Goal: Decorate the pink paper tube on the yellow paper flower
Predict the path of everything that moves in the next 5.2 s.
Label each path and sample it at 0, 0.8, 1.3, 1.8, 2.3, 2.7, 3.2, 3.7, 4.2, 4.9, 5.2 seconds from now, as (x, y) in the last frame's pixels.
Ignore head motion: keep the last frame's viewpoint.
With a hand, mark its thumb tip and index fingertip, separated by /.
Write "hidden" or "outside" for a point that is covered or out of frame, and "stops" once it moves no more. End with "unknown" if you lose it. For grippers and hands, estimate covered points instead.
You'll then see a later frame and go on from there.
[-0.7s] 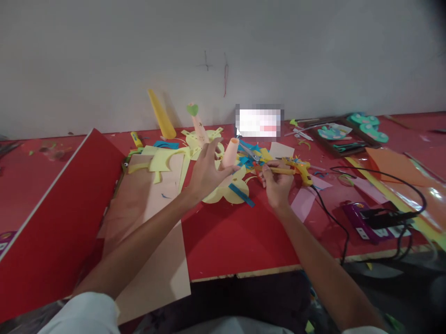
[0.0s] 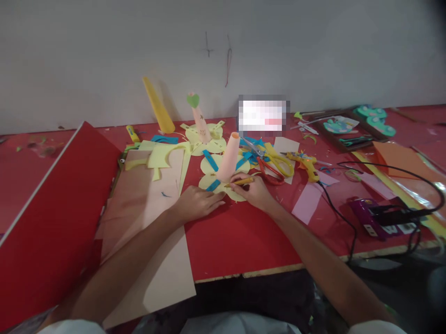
yellow pen: (242, 182) (243, 182) (243, 181) (243, 181) (243, 181) (252, 180) (269, 168) (263, 176) (250, 178) (256, 183) (253, 182)
left hand: (222, 202)/(223, 194) (221, 203)/(223, 195) (221, 202)/(223, 195) (222, 203)/(223, 194) (221, 203)/(223, 195) (220, 199)/(222, 193) (225, 168)/(222, 154) (223, 168)/(222, 155) (233, 178)/(229, 162) (223, 167)/(225, 160) (225, 169)/(225, 162)
right hand: (231, 185)/(231, 185) (232, 185)/(232, 185) (232, 184)/(232, 184) (232, 184)/(232, 185) (231, 185)/(231, 185) (237, 182)/(238, 185) (257, 162)/(254, 164) (251, 173)/(242, 171) (238, 176)/(238, 167) (243, 179)/(240, 173) (241, 180)/(236, 174)

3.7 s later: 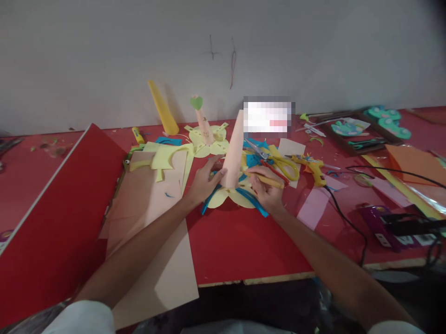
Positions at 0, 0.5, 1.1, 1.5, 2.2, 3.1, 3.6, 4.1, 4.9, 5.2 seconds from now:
yellow pen: (267, 180) (253, 181) (259, 187) (255, 186) (258, 188) stops
left hand: (225, 170)/(225, 158) (236, 181)/(232, 164) (226, 170)/(228, 162) (227, 171)/(228, 164) stops
right hand: (253, 176)/(245, 174) (240, 179)/(241, 170) (246, 182)/(242, 176) (244, 184)/(239, 178) (245, 184)/(241, 180) (245, 186)/(241, 183) stops

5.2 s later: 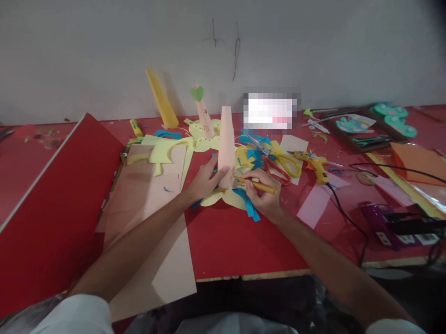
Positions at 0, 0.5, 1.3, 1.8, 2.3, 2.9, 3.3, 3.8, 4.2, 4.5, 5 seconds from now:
yellow pen: (259, 186) (260, 185) (256, 186) (260, 186) (284, 173) (253, 192) stops
left hand: (228, 167)/(228, 162) (228, 167)/(228, 160) (228, 167)/(229, 161) (228, 168)/(227, 162) (233, 169)/(223, 153) (228, 165)/(230, 155) stops
right hand: (247, 181)/(243, 181) (246, 181)/(242, 182) (244, 183)/(240, 184) (249, 181)/(244, 185) (271, 167)/(264, 164) (242, 188)/(236, 185) stops

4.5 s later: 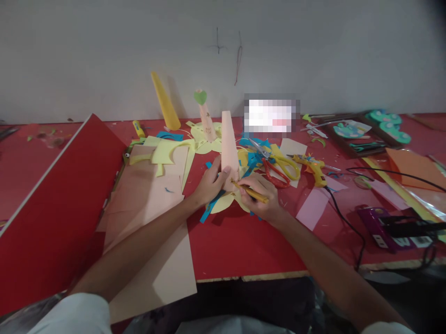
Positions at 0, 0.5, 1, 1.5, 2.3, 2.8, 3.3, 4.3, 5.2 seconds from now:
yellow paper flower with pink tube and blue strips: (230, 176) (231, 175) (230, 176) (231, 175) (230, 175) (238, 177) (243, 182) (227, 177) (226, 181)
yellow pen: (252, 193) (254, 192) (251, 191) (253, 193) (255, 192) (293, 167) (295, 161) (287, 164) (261, 187)
left hand: (230, 167)/(231, 159) (230, 167)/(231, 159) (231, 167)/(232, 159) (230, 167)/(231, 159) (230, 167)/(232, 158) (241, 172)/(237, 162) (250, 191)/(257, 161) (238, 172)/(238, 165) (225, 165)/(233, 160)
right hand: (242, 189)/(238, 186) (243, 188)/(239, 187) (242, 189)/(236, 185) (242, 189)/(237, 187) (244, 187)/(238, 185) (286, 161)/(280, 158) (289, 152)/(284, 153) (279, 156)/(273, 158) (248, 184)/(244, 180)

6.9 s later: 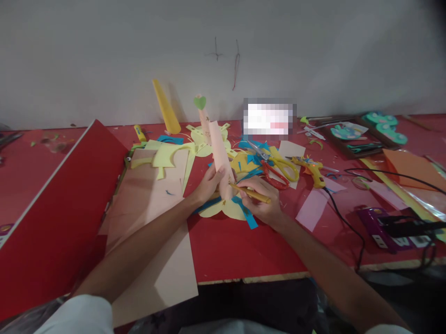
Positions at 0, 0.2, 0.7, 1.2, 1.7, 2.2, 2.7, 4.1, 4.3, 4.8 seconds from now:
yellow pen: (253, 193) (253, 195) (253, 196) (252, 199) (251, 200) (280, 191) (252, 206) (250, 203) stops
left hand: (225, 167)/(234, 162) (225, 166)/(234, 163) (224, 167)/(233, 162) (225, 168)/(234, 162) (226, 167)/(235, 167) (236, 167)/(227, 157) (228, 168)/(233, 168) (225, 167)/(230, 168) stops
right hand: (242, 191)/(237, 189) (241, 192)/(237, 190) (241, 193)/(238, 191) (239, 197)/(235, 195) (240, 198)/(235, 198) (263, 183)/(258, 180) (240, 201)/(234, 198) (240, 198)/(234, 194) stops

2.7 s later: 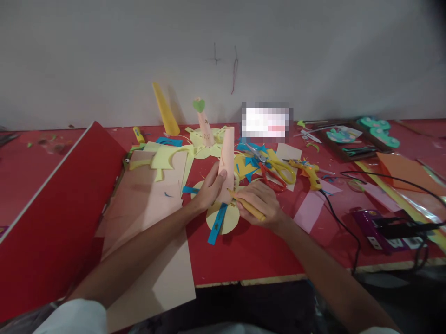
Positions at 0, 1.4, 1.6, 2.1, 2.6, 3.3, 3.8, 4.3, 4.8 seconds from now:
left hand: (227, 170)/(231, 171) (224, 170)/(228, 170) (224, 169)/(228, 171) (223, 169)/(228, 169) (223, 169)/(228, 170) (224, 169)/(229, 163) stops

